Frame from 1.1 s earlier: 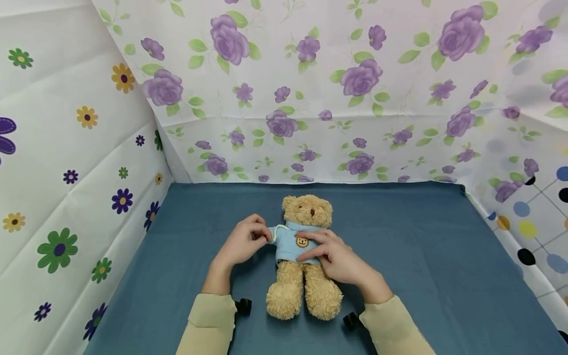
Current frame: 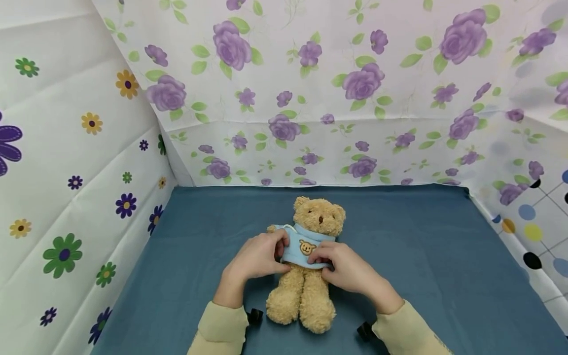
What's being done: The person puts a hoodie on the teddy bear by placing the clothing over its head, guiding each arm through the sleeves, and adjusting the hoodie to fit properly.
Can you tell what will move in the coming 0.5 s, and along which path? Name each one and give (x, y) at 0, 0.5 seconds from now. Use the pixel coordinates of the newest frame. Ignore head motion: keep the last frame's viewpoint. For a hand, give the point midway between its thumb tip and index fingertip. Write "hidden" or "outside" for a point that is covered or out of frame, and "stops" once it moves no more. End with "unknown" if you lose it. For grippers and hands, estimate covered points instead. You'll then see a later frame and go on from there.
left hand: (287, 258) (273, 268)

